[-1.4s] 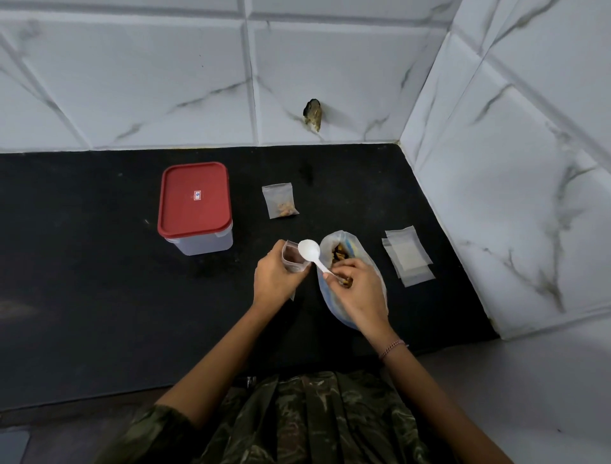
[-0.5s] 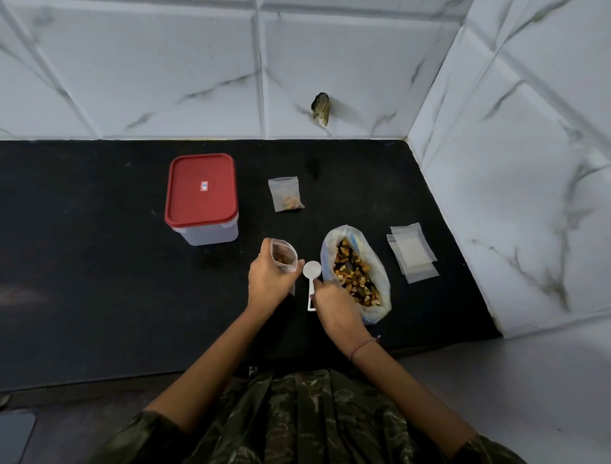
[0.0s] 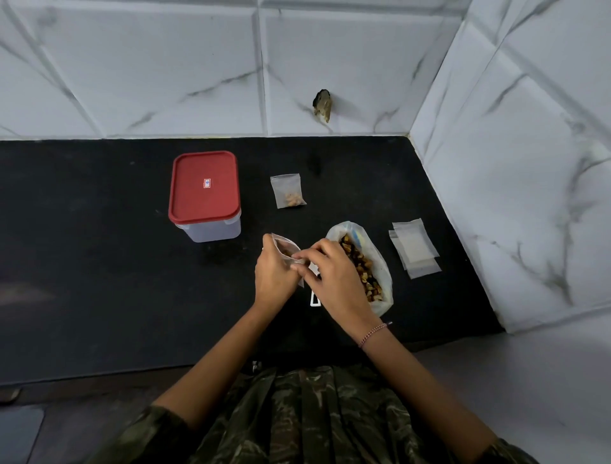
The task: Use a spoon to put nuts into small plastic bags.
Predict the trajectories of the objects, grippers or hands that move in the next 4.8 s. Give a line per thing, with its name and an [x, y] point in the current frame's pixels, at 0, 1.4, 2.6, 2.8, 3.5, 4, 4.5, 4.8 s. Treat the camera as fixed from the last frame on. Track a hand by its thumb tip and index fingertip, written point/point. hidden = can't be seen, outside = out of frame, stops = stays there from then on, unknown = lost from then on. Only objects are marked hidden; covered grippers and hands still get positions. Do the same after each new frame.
small clear zip bag with nuts: [289, 255] [311, 243] [305, 240] [307, 243] [303, 245] [310, 242] [301, 221] [298, 199]
left hand: [303, 258]/[287, 245] [294, 228]/[297, 227] [284, 221]/[287, 221] [302, 225]/[298, 222] [301, 230]/[298, 230] [294, 226]/[303, 225] [282, 201]/[283, 199] [281, 197]/[279, 196]
right hand: [296, 264]/[297, 253] [304, 232]/[307, 223] [312, 226]/[314, 224] [314, 227]/[314, 224] [321, 230]/[320, 228] [328, 220]/[328, 221] [307, 211]/[305, 210] [307, 190]/[307, 192]

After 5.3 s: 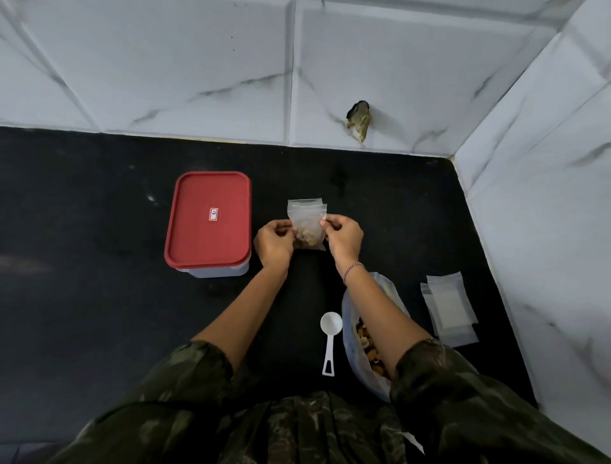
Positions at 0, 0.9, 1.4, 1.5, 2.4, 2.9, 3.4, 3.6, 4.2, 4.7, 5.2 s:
small clear zip bag: [452, 300] [452, 300] [452, 300] [452, 300] [452, 300] [446, 297] [446, 301] [445, 300] [435, 300] [370, 308] [335, 311]
left hand: [293, 229]/[290, 222] [295, 234]/[288, 227] [293, 238]/[284, 227] [296, 239]/[291, 228] [410, 290]/[399, 268] [444, 320]/[433, 301] [447, 324]/[459, 328] [453, 320]/[459, 314] [440, 308]/[438, 309] [362, 311]/[363, 304] [356, 325]/[333, 285]
right hand: [323, 220]/[324, 216] [323, 222]/[327, 215] [324, 231]/[327, 221] [324, 233]/[326, 224] [419, 280]/[418, 269] [464, 307]/[472, 292] [459, 310]/[465, 293] [459, 311]/[464, 297] [451, 298]/[457, 278] [389, 309]/[397, 309] [335, 315]/[330, 301]

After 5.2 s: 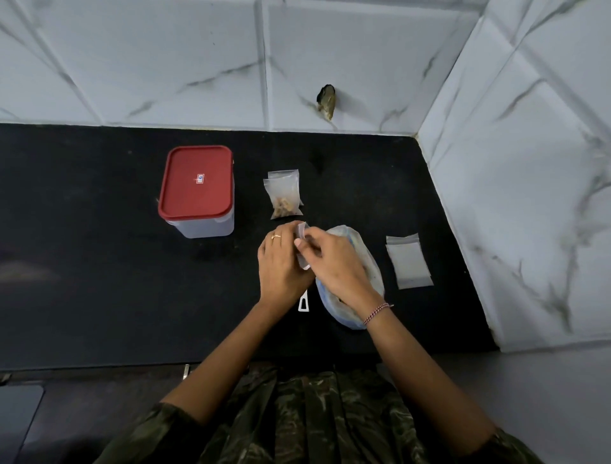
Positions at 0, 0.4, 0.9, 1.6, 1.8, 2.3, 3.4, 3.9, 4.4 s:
white plastic measuring spoon: [304, 297] [304, 297] [304, 297] [302, 283] [307, 274] [356, 263] [352, 270] [347, 273] [354, 274]
small clear zip bag: [303, 247] [286, 254] [276, 260] [278, 275] [275, 275] [299, 282] [315, 284] [317, 284] [321, 287]
left hand: [317, 250]/[300, 224] [302, 259]/[289, 240] [296, 258]/[281, 241] [300, 277]/[281, 259] [295, 277]/[278, 260] [313, 290]/[300, 263] [326, 291]/[322, 276] [325, 290]/[323, 276] [328, 291]/[326, 281]
right hand: [298, 238]/[296, 232] [296, 233]/[291, 229] [275, 249]/[281, 234] [298, 282]/[304, 271] [304, 278]/[310, 267] [360, 268]/[357, 253] [358, 264]/[350, 260] [353, 266]/[346, 265] [360, 268]/[353, 267]

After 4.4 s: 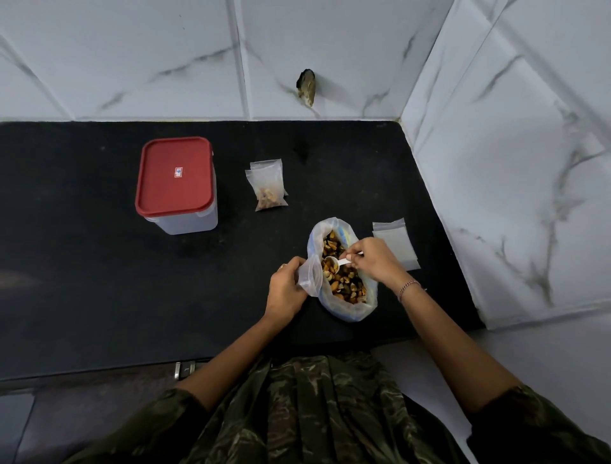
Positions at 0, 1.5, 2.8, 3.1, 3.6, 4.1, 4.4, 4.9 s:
white plastic measuring spoon: [342, 261] [327, 240] [316, 232] [355, 245] [365, 266] [359, 266] [357, 263] [355, 253]
small clear zip bag: [310, 276] [297, 252] [300, 248] [292, 254] [298, 279] stops
left hand: [317, 281]/[314, 270] [317, 256]/[297, 236] [322, 251]/[304, 225] [312, 262]/[297, 238] [311, 286]/[303, 263] [316, 285]/[306, 261] stops
right hand: [347, 255]/[341, 255] [342, 236]/[331, 230] [333, 232]/[325, 222] [364, 233]/[363, 232] [366, 255]/[368, 256] [363, 264]/[364, 259] [361, 254]/[363, 252] [361, 246]/[361, 244]

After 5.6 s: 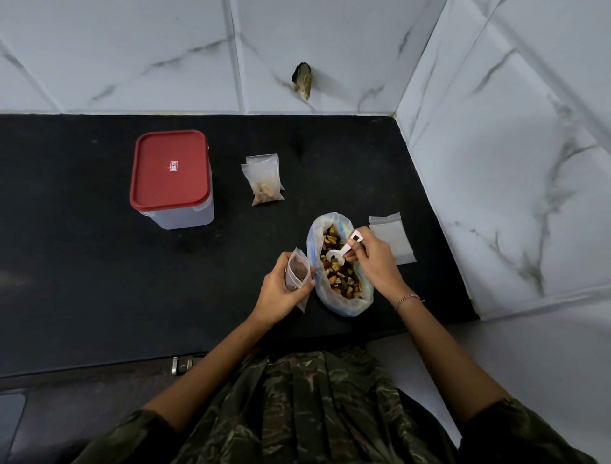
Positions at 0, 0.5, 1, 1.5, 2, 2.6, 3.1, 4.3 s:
white plastic measuring spoon: [344, 250] [346, 253] [350, 252] [365, 242] [322, 229] [303, 250] [348, 221] [346, 245]
small clear zip bag: [299, 274] [301, 276] [300, 276] [294, 266] [295, 254] [290, 251] [293, 247] [303, 264]
left hand: [313, 279]/[306, 258] [319, 282]/[307, 262] [317, 282]/[306, 261] [312, 270]/[298, 254] [316, 256]/[297, 244] [311, 253]/[293, 243] [311, 249]/[295, 237] [319, 265]/[306, 254]
right hand: [351, 240]/[349, 239] [355, 237]/[350, 240] [356, 234]/[350, 236] [378, 230]/[369, 230] [340, 214]/[336, 214] [312, 258]/[304, 248] [367, 220]/[366, 217] [354, 235]/[354, 230]

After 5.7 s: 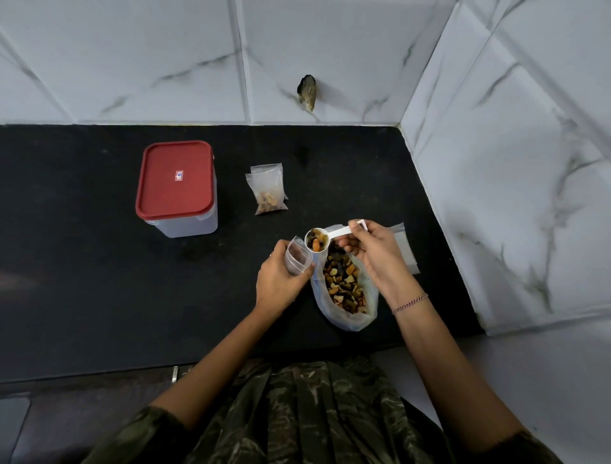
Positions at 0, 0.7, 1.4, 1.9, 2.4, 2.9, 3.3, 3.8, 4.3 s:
white plastic measuring spoon: [333, 234] [295, 255] [296, 252] [289, 273] [296, 282] [296, 301] stops
small clear zip bag: [298, 258] [285, 255] [279, 253] [254, 262] [252, 268] [248, 256] [263, 242] [263, 222] [264, 215]
left hand: [316, 263]/[301, 252] [304, 256]/[287, 246] [298, 256]/[282, 242] [273, 264]/[256, 255] [269, 270]/[254, 258] [277, 259]/[250, 244] [254, 228]/[263, 230] [248, 201]/[256, 206] [246, 197]/[246, 198]
right hand: [350, 223]/[343, 224] [312, 265]/[307, 254] [309, 270]/[313, 265] [295, 294]/[296, 289] [303, 294]/[299, 287] [254, 280]/[259, 257] [265, 243]/[264, 238] [276, 203]/[269, 206] [265, 200]/[265, 200]

